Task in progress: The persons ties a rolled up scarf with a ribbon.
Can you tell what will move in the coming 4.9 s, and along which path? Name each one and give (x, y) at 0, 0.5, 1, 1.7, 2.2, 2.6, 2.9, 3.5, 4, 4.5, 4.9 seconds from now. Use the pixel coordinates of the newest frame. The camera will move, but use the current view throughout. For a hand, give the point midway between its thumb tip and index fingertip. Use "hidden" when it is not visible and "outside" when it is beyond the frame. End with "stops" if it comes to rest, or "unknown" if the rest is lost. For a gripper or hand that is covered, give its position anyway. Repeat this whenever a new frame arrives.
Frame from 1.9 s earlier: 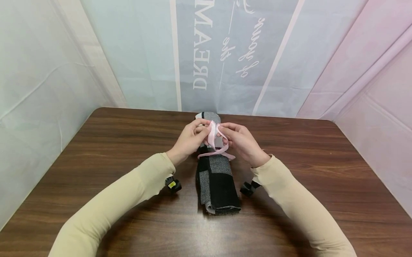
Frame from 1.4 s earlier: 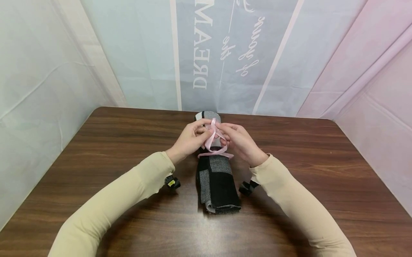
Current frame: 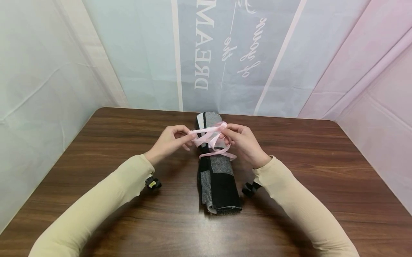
left hand: (196, 138) (188, 128) (201, 129) (217, 136) (218, 135) (218, 134) (217, 134) (217, 135) (218, 135) (214, 139) (205, 138)

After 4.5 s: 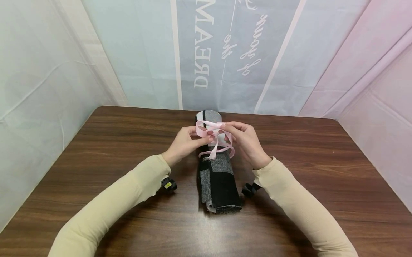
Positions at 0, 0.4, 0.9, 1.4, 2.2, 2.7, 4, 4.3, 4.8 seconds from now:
left hand: (213, 138) (205, 137) (202, 138) (196, 136) (183, 136) (174, 136) (150, 138) (144, 139) (138, 140)
right hand: (224, 126) (228, 128) (233, 130) (237, 129) (243, 133) (248, 133) (259, 142) (261, 144) (269, 146)

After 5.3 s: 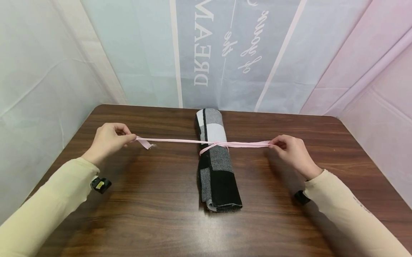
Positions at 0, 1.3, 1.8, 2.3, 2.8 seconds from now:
left hand: (132, 139) (127, 145) (134, 143) (141, 146) (141, 139)
right hand: (274, 147) (278, 148) (278, 146) (284, 147) (285, 150)

